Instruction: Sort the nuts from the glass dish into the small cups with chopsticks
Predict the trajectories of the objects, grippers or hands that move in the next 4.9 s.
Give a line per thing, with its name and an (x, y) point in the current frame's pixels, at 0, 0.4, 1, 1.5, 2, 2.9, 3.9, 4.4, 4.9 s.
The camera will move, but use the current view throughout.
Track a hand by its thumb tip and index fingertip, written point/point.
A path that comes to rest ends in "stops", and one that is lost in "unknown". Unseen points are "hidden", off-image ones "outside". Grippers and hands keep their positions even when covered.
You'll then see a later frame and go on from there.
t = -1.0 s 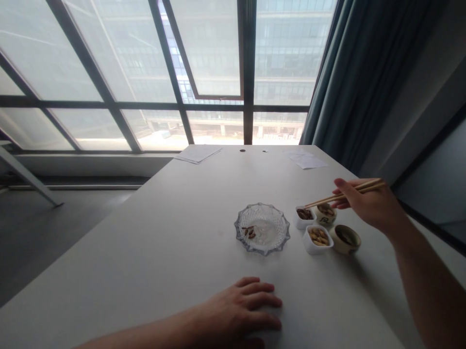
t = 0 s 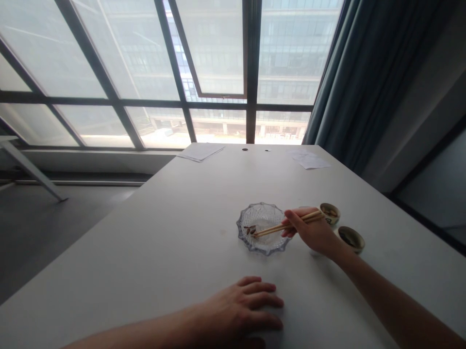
pair of wooden chopsticks: (290, 225) (337, 199) (345, 196) (287, 224) (285, 224) (288, 222) (288, 224) (357, 197) (350, 196)
small brown seed: (254, 236) (284, 206) hidden hidden hidden hidden hidden hidden hidden
small brown seed: hidden hidden hidden hidden hidden (254, 229) (252, 233) (309, 211) hidden
left hand: outside/(283, 332) outside/(283, 332) outside/(285, 334) outside/(282, 333) outside/(282, 332) outside/(283, 332) outside/(283, 333) (270, 342)/(284, 333) (269, 339)/(284, 334)
right hand: (283, 212)/(282, 225) (327, 181)/(322, 197) (330, 182)/(328, 195) (281, 213)/(280, 225) (279, 215)/(278, 226) (283, 212)/(282, 224) (285, 207)/(283, 223) (344, 176)/(345, 194) (336, 179)/(339, 194)

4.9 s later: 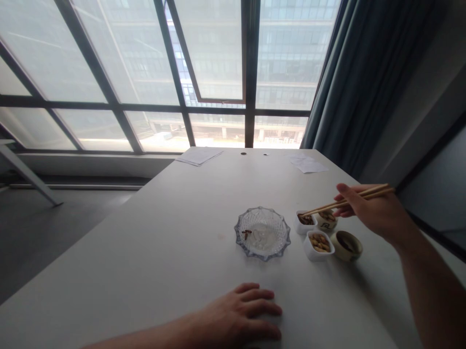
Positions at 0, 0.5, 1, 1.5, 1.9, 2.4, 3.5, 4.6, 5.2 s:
pair of wooden chopsticks: (347, 201) (293, 223) (281, 227) (357, 198) (343, 203) (320, 211) (278, 233) (330, 207) (280, 232)
small dark seed: (244, 232) (244, 232) (243, 232) (293, 193) (304, 212) hidden hidden hidden hidden
right hand: (332, 185)/(336, 199) (285, 216)/(285, 227) (276, 215)/(275, 230) (344, 178)/(338, 191) (327, 190)/(330, 204) (307, 200)/(305, 212) (276, 220)/(274, 237) (318, 193)/(316, 206) (273, 225)/(272, 238)

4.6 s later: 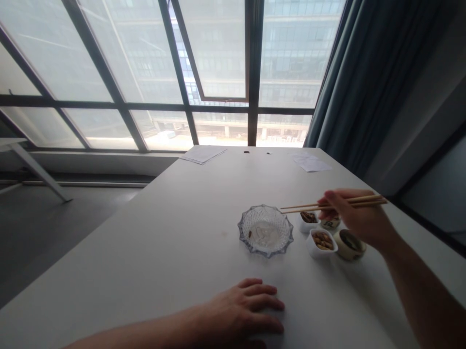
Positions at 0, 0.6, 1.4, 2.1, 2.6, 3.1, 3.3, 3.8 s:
pair of wooden chopsticks: (333, 205) (283, 229) (290, 224) (351, 200) (368, 196) (299, 217) (294, 221) (282, 234)
small dark seed: (250, 234) (250, 232) (253, 230) (310, 215) hidden hidden hidden hidden
left hand: outside/(283, 336) outside/(283, 335) outside/(283, 334) outside/(284, 336) outside/(286, 337) (272, 348)/(285, 336) (272, 346)/(285, 336) outside/(286, 337)
right hand: (322, 191)/(319, 204) (277, 222)/(276, 235) (288, 207)/(285, 225) (337, 181)/(338, 199) (365, 174)/(348, 191) (290, 214)/(287, 222) (286, 220)/(281, 224) (273, 271)/(272, 232)

